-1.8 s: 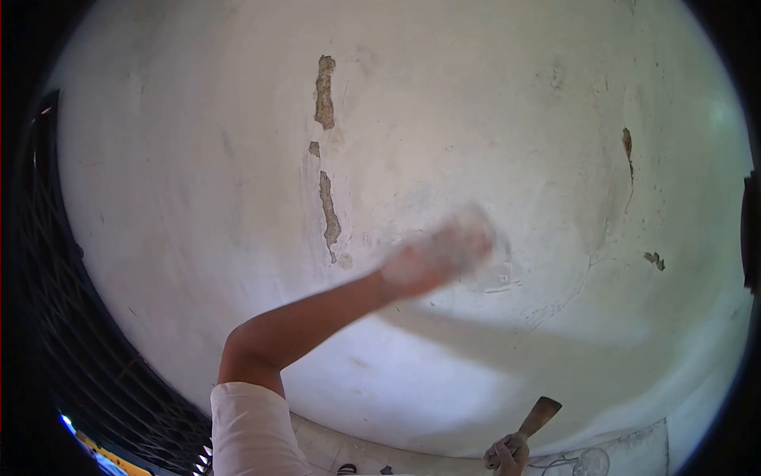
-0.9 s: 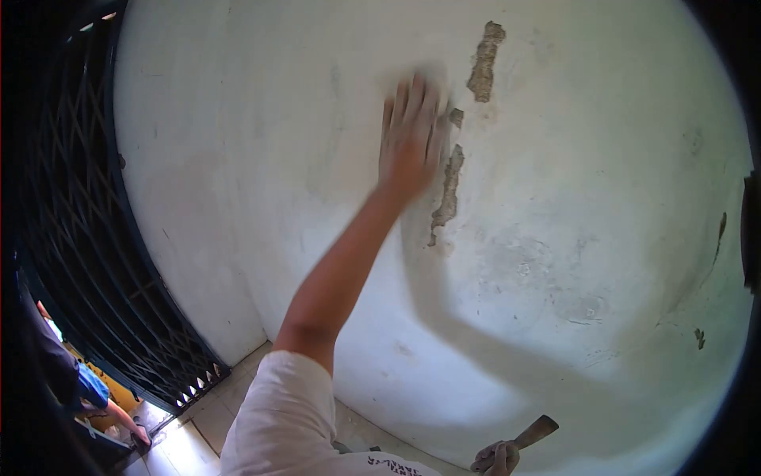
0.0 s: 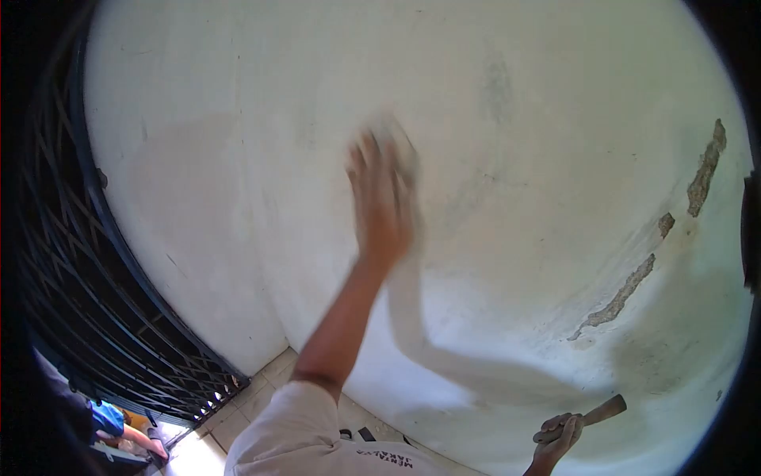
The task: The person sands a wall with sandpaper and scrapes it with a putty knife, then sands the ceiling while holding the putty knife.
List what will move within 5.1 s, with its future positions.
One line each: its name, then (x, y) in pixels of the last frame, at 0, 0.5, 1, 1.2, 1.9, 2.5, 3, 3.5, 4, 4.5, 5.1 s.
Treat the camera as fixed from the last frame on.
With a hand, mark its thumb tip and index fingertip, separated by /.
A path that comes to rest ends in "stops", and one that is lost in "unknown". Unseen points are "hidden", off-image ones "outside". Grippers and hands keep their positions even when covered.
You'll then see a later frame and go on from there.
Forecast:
folded sandpaper: (392, 150) (349, 160) (372, 158) (365, 143) (372, 146) (382, 135) (363, 283) (364, 190) (377, 237) (318, 195) (317, 191)
putty knife: (584, 420) (583, 409) (582, 409) (581, 408) (577, 409) (577, 411) (574, 413) (560, 411) (546, 401) (546, 395) (531, 386)
left hand: (408, 187)/(391, 148) (372, 182)/(344, 152) (390, 184)/(361, 142) (378, 181)/(361, 140) (372, 186)/(373, 148) (377, 174)/(386, 131) (367, 299)/(361, 267) (377, 222)/(364, 182) (389, 260)/(377, 228) (333, 218)/(319, 189) (320, 211)/(316, 184)
right hand: (576, 416)/(567, 424) (583, 409)/(560, 409) (582, 408)/(560, 407) (582, 408)/(560, 406) (582, 406)/(560, 406) (580, 406)/(560, 404) (574, 409)/(558, 413) (553, 404)/(545, 409) (524, 396)/(524, 401) (528, 392)/(526, 391) (531, 379)/(512, 385)

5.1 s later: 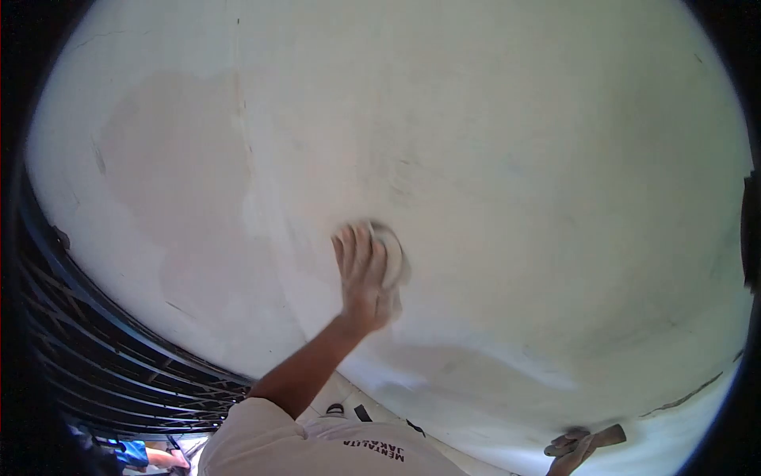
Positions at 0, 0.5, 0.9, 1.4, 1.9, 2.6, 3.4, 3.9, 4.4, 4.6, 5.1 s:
folded sandpaper: (383, 251) (336, 129) (377, 276) (406, 289) (314, 185) (284, 164) (405, 288) (460, 356) (460, 376) (461, 339) (472, 375)
putty knife: (591, 440) (572, 425) (569, 428) (566, 429) (566, 431) (565, 435) (591, 445) (617, 446) stops
left hand: (389, 280)/(383, 242) (339, 169)/(338, 125) (375, 302)/(378, 265) (401, 311)/(404, 272) (331, 222)/(315, 184) (301, 180)/(290, 148) (434, 314)/(411, 274) (473, 371)/(466, 342) (473, 389)/(469, 366) (476, 361)/(466, 330) (483, 390)/(479, 364)
right hand: (593, 435)/(574, 438) (573, 418)/(556, 421) (572, 421)/(555, 424) (572, 424)/(552, 426) (571, 426)/(552, 427) (571, 431)/(550, 430) (584, 442)/(574, 443) (616, 445)/(607, 445) (617, 448)/(603, 447) (613, 448)/(601, 447) (610, 446)/(600, 444)

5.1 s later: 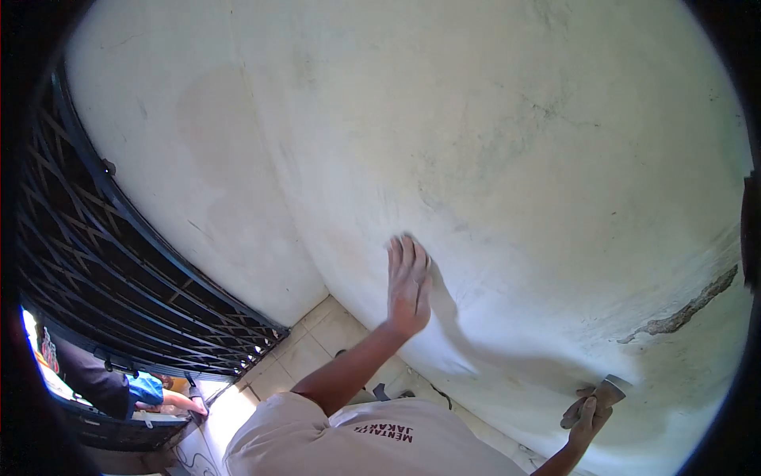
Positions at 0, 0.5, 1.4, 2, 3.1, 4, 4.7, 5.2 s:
folded sandpaper: (411, 252) (456, 280) (585, 181) (659, 48) (596, 186) (480, 260) (361, 196) (287, 46)
putty knife: (599, 399) (602, 398) (599, 396) (600, 404) (602, 406) (600, 399) (596, 402) (520, 352)
left hand: (425, 273)/(416, 239) (473, 303)/(474, 271) (586, 258)/(636, 210) (651, 141)/(715, 103) (611, 238)/(649, 182) (490, 287)/(506, 251) (375, 215)/(366, 179) (305, 61)/(300, 28)
right hand: (594, 396)/(585, 393) (592, 396)/(583, 394) (591, 396)/(586, 392) (593, 402)/(588, 392) (595, 402)/(587, 396) (592, 396)/(586, 391) (606, 396)/(587, 397) (527, 347)/(509, 342)

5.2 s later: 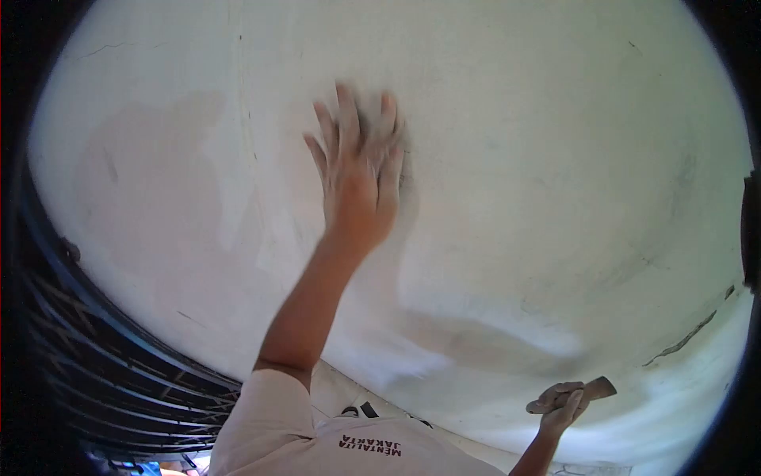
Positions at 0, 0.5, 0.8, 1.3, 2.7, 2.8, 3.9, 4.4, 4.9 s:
folded sandpaper: (367, 124) (374, 234) (377, 274) (370, 274) (350, 288) (351, 288) (457, 318) (452, 338) (457, 341)
putty knife: (577, 395) (482, 385) (464, 376) (464, 377) (536, 393) (542, 392) (622, 411) stops
left hand: (392, 151)/(391, 101) (391, 255)/(383, 218) (388, 286)/(377, 253) (381, 285)/(367, 253) (365, 291)/(352, 262) (362, 293)/(347, 265) (466, 334)/(467, 306) (459, 350)/(459, 324) (463, 353)/(467, 328)
right hand: (582, 391)/(565, 390) (481, 377)/(475, 371) (471, 365)/(460, 365) (470, 364)/(455, 366) (553, 385)/(542, 381) (550, 386)/(539, 385) (623, 413)/(617, 411) (619, 414)/(613, 411) (618, 413)/(610, 411)

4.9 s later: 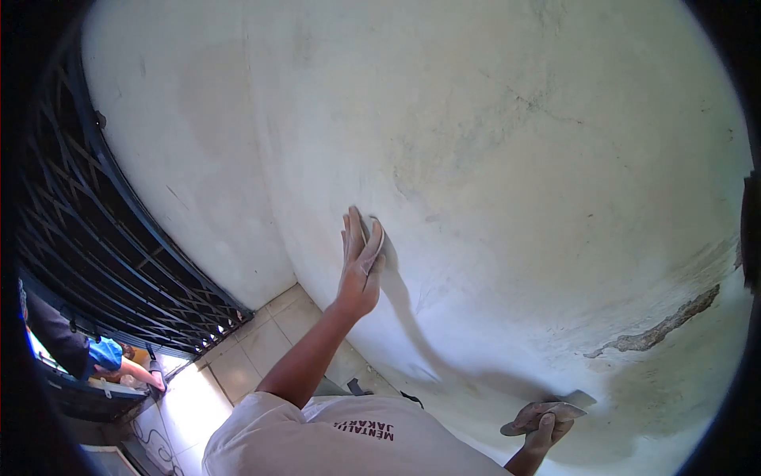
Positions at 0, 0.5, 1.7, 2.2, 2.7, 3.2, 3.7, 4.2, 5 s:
folded sandpaper: (370, 232) (373, 237) (360, 237) (357, 251) (371, 236) (358, 222) (368, 226) (366, 226) (360, 222)
putty knife: (553, 413) (553, 411) (547, 409) (556, 426) (576, 434) (576, 434) (577, 433) (576, 435) (571, 431)
left hand: (377, 251)/(381, 218) (379, 257)/(375, 219) (368, 250)/(365, 213) (358, 256)/(369, 218) (374, 261)/(375, 216) (358, 249)/(377, 213) (370, 246)/(380, 210) (369, 244)/(376, 207) (356, 249)/(379, 218)
right hand: (549, 415)/(541, 409) (543, 413)/(536, 410) (540, 405)/(532, 406) (571, 422)/(561, 417) (567, 426)/(600, 422) (574, 422)/(594, 429) (567, 426)/(596, 427) (600, 431)/(589, 422) (595, 427)/(585, 420)

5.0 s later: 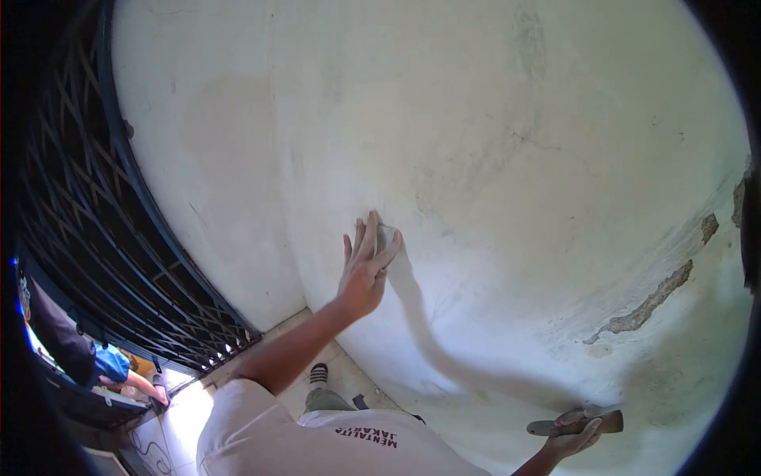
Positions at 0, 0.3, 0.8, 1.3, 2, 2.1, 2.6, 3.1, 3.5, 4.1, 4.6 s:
folded sandpaper: (383, 240) (382, 260) (371, 298) (343, 323) (290, 376) (283, 380) (276, 383) (372, 255) (385, 236) (391, 237) (401, 254)
putty knife: (579, 425) (560, 417) (471, 385) (361, 304) (315, 356) (312, 368) (307, 330) (294, 140) stops
left hand: (379, 265)/(400, 237) (382, 283)/(399, 256) (362, 316)/(386, 302) (329, 329)/(348, 337) (287, 366)/(308, 380) (280, 374)/(301, 386) (289, 345)/(314, 345) (272, 143)/(285, 167) (282, 136)/(292, 153) (285, 141)/(291, 154) (284, 144)/(290, 157)
right hand: (601, 419)/(591, 413) (582, 409)/(569, 405) (488, 375)/(470, 375) (358, 296)/(352, 297) (316, 361)/(316, 351) (309, 387)/(309, 370) (277, 389)/(282, 388) (354, 271)/(361, 253) (376, 244)/(385, 225) (384, 245)/(406, 222) (396, 255)/(407, 228)

